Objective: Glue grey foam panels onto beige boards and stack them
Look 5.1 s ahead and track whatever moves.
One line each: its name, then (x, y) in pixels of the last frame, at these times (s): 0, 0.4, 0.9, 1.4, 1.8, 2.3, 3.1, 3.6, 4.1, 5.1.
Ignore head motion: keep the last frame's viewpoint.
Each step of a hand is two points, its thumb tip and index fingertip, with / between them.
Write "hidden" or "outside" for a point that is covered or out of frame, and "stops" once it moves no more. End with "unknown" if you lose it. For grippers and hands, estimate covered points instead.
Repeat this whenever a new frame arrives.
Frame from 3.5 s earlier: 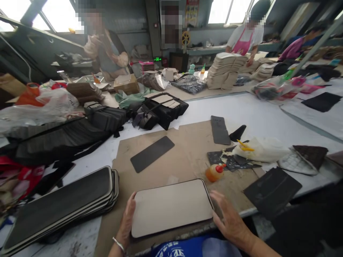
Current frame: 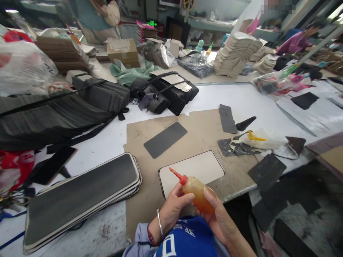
glue bottle with red nozzle: (198, 194) (204, 191) (186, 186) (219, 175) (206, 188) (231, 184) (236, 195) (214, 206) (207, 192) (243, 178)
left hand: (194, 196)/(194, 182) (196, 198)/(199, 189) (174, 202)/(174, 191) (172, 199)/(173, 191) (169, 200)/(171, 192) (166, 195)/(167, 192) (166, 190)/(163, 186) (167, 190)/(164, 186) (166, 190)/(167, 189) (178, 187)/(172, 186)
right hand: (205, 192)/(200, 186) (203, 196)/(213, 183) (186, 191)/(193, 179) (216, 178)/(223, 172) (207, 191)/(212, 182) (227, 187)/(236, 180) (232, 199)/(239, 188) (212, 210)/(214, 196) (206, 195)/(213, 183) (250, 178)/(242, 173)

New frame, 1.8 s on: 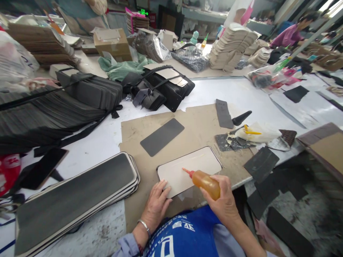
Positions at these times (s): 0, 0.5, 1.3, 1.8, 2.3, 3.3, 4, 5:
glue bottle with red nozzle: (206, 184) (230, 179) (234, 189) (210, 201) (206, 187) (239, 172) (248, 171) hidden
beige panel with black back: (189, 171) (189, 171) (189, 171) (189, 171) (189, 171) (196, 171) (216, 147) (218, 148)
left hand: (168, 197)/(171, 189) (166, 193)/(167, 189) (165, 188)/(162, 184) (167, 187)/(163, 184) (166, 188)/(166, 187) (178, 185)/(172, 184) (218, 141)/(218, 139) (222, 143)/(230, 141)
right hand: (206, 187)/(211, 178) (226, 182)/(235, 175) (231, 193)/(238, 183) (211, 205)/(213, 192) (205, 192)/(212, 179) (247, 172)/(240, 167) (262, 171)/(238, 162) unknown

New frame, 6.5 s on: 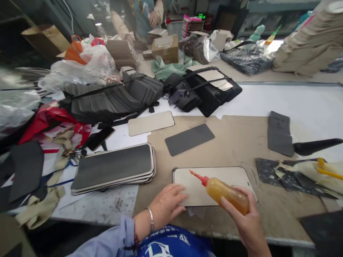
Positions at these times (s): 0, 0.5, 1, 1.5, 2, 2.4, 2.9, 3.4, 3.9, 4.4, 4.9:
glue bottle with red nozzle: (226, 195) (232, 200) (238, 215) (259, 231) (232, 245) (304, 244) (255, 205) (228, 196) (228, 195) (237, 196) (274, 220)
beige panel with black back: (213, 186) (213, 186) (213, 186) (213, 186) (213, 186) (213, 186) (213, 186) (213, 186) (213, 186) (217, 188) (229, 186)
left hand: (183, 206)/(190, 196) (182, 207)/(191, 204) (179, 207)/(184, 203) (179, 209)/(181, 203) (178, 209)/(181, 205) (179, 199)/(176, 192) (177, 197)/(175, 187) (176, 194)/(176, 188) (177, 196)/(178, 189) (196, 204)/(195, 202) (219, 195)/(213, 201)
right hand: (223, 201)/(233, 188) (228, 203)/(239, 194) (236, 219)/(248, 209) (253, 233)/(267, 226) (236, 252)/(245, 240) (296, 244)/(324, 239) (251, 211)/(257, 198) (230, 200)/(233, 189) (231, 200)/(233, 189) (240, 198)/(239, 189) (291, 222)/(273, 206)

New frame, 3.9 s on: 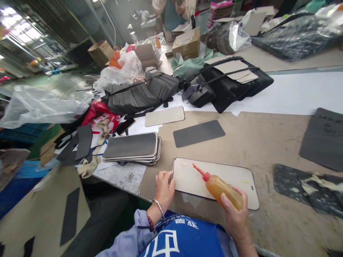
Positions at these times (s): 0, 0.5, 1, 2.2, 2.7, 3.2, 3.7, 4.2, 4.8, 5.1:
glue bottle with red nozzle: (223, 191) (231, 193) (264, 223) (176, 201) (190, 182) (194, 178) (199, 184) (193, 180) (245, 202) (186, 195)
beige panel with black back: (214, 182) (213, 182) (225, 181) (237, 200) outside (264, 130) stops
left hand: (173, 179)/(175, 175) (181, 184)/(183, 185) (196, 178)/(191, 182) (222, 172)/(224, 176) unknown
right hand: (223, 196)/(231, 187) (232, 195)/(236, 188) (283, 230)/(268, 210) (183, 210)/(185, 192) (197, 187)/(195, 177) (200, 187)/(199, 178) (203, 186)/(206, 179) (189, 182)/(200, 176) (235, 202)/(258, 201) (186, 199)/(192, 190)

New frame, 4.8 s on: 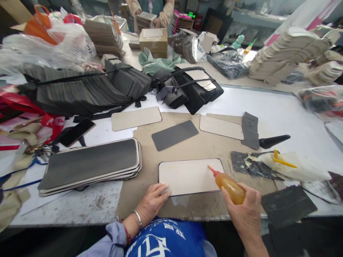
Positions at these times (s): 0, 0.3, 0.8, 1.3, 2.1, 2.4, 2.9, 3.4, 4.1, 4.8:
glue bottle with red nozzle: (229, 188) (185, 200) (221, 205) (244, 213) (218, 203) (200, 198) (219, 195) (260, 204) (206, 204) (200, 174)
beige panel with black back: (191, 176) (191, 176) (191, 176) (191, 176) (191, 176) (191, 176) (191, 176) (201, 179) (239, 170) (250, 87)
left hand: (165, 197)/(171, 194) (162, 199)/(167, 196) (161, 199)/(167, 196) (162, 200)/(167, 196) (162, 187)/(159, 184) (164, 187)/(161, 189) (166, 188)/(164, 183) (183, 189)/(173, 186) (249, 168)/(256, 161) (245, 80)/(257, 73)
right hand: (223, 190)/(237, 184) (185, 204)/(190, 193) (218, 209)/(228, 201) (237, 213)/(252, 208) (216, 206)/(225, 196) (198, 203)/(205, 190) (215, 198)/(225, 189) (267, 202)/(262, 197) (215, 205)/(206, 191) (205, 175)/(200, 168)

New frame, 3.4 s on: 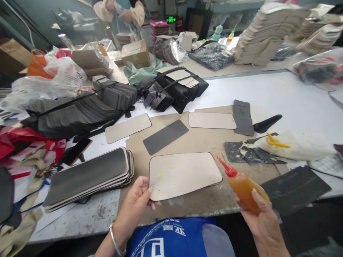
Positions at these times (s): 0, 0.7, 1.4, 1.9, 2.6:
glue bottle with red nozzle: (247, 191) (187, 198) (187, 170) (187, 169) (183, 179)
beige panel with black back: (185, 175) (213, 160) (198, 79) (167, 127) (156, 131)
left hand: (158, 186)/(154, 186) (208, 156)/(216, 149) (185, 76)/(194, 67) (153, 144)/(153, 140) (161, 198)/(165, 192)
right hand: (251, 188)/(249, 184) (194, 198)/(190, 185) (190, 170)/(188, 164) (191, 168)/(188, 163) (179, 182)/(189, 171)

